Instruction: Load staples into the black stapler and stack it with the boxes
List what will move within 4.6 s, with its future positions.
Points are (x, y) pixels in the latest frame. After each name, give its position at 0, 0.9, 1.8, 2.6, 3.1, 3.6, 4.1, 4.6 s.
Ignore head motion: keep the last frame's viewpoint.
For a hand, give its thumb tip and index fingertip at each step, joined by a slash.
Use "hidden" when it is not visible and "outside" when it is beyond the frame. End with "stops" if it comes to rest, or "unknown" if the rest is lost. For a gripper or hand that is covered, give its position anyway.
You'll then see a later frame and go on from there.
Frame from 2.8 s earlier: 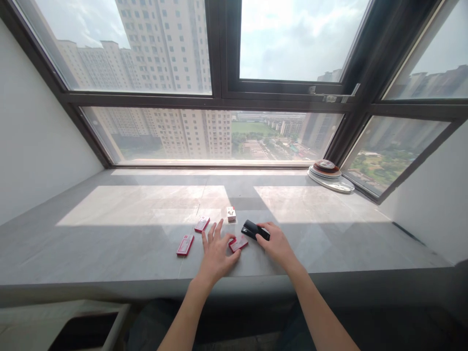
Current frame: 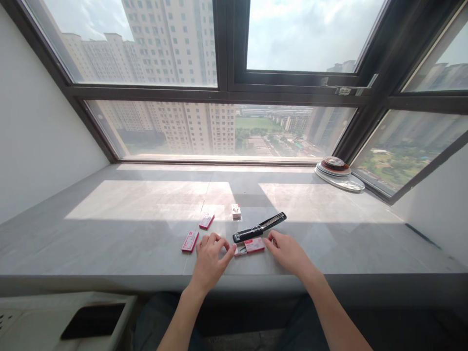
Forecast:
black stapler: (256, 230) (256, 230) (246, 230) (266, 224) (265, 225) (264, 224) (230, 242) (200, 239)
red staple box: (253, 246) (249, 246) (252, 247) (207, 244) hidden hidden hidden hidden
small white box: (236, 212) (236, 212) (236, 212) (236, 212) (236, 212) (234, 209) (218, 227) (191, 224)
left hand: (234, 248)/(230, 250) (240, 245)/(239, 254) (238, 240)/(237, 234) (213, 243)/(207, 235) (217, 236)/(214, 218) (242, 221)/(241, 207) (225, 242)/(224, 226) (194, 239)/(198, 224)
right hand: (266, 239)/(269, 246) (259, 247)/(264, 256) (244, 234)/(245, 227) (264, 226)/(263, 221) (265, 226)/(264, 222) (264, 225)/(262, 221) (234, 256)/(236, 227) (201, 260)/(205, 226)

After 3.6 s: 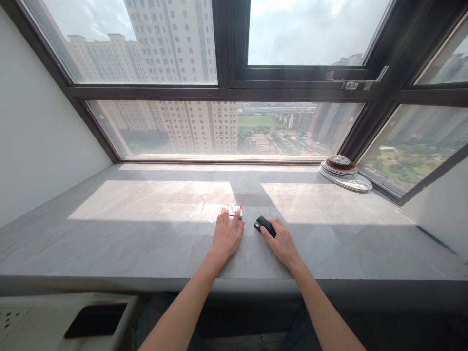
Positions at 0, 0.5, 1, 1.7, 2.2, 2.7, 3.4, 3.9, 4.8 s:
black stapler: (265, 227) (230, 246) (200, 242) (183, 234) stops
small white box: (234, 211) (217, 230) (191, 227) (177, 219) (180, 223) stops
left hand: (243, 223)/(241, 209) (225, 246)/(224, 229) (193, 243)/(198, 226) (175, 230)/(182, 220) (234, 241)/(235, 224) (242, 248)/(237, 226) (242, 248)/(237, 226) (241, 248)/(236, 228) (241, 249)/(235, 230)
right hand: (265, 228)/(264, 223) (234, 260)/(236, 230) (200, 264)/(205, 228) (178, 252)/(190, 222) (247, 241)/(250, 224) unknown

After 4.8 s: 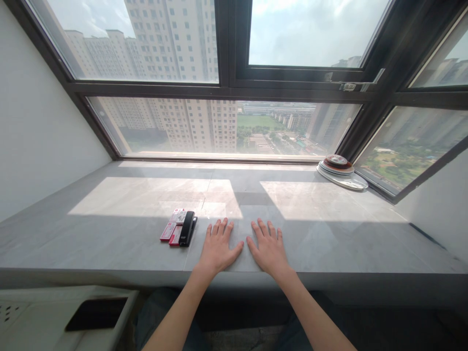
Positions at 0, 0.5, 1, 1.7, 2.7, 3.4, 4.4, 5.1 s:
black stapler: (187, 228) (187, 228) (186, 230) (244, 227) (259, 224) stops
red staple box: (175, 236) (175, 236) (175, 236) (175, 236) (178, 235) (255, 245) (247, 247) (253, 246)
left hand: (240, 243)/(235, 225) (240, 246)/(235, 224) (227, 285)/(230, 262) (246, 253)/(247, 235) (190, 247)/(183, 234) (243, 253)/(244, 245) (240, 255)/(241, 248) (245, 249)/(245, 239)
right hand: (251, 239)/(253, 223) (250, 240)/(254, 222) (188, 226)/(198, 211) (240, 229)/(237, 219) (283, 237)/(278, 235) (263, 239)/(267, 248) (253, 245)/(251, 247) (265, 251)/(262, 241)

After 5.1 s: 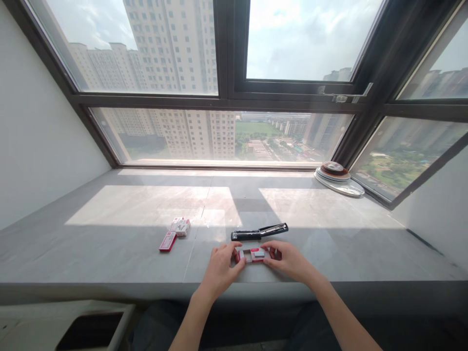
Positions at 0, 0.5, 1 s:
left hand: (245, 258)/(245, 248) (235, 241)/(232, 230) (237, 246)/(236, 240)
right hand: (266, 261)/(262, 250) (252, 258)/(252, 255) (243, 236)/(241, 235)

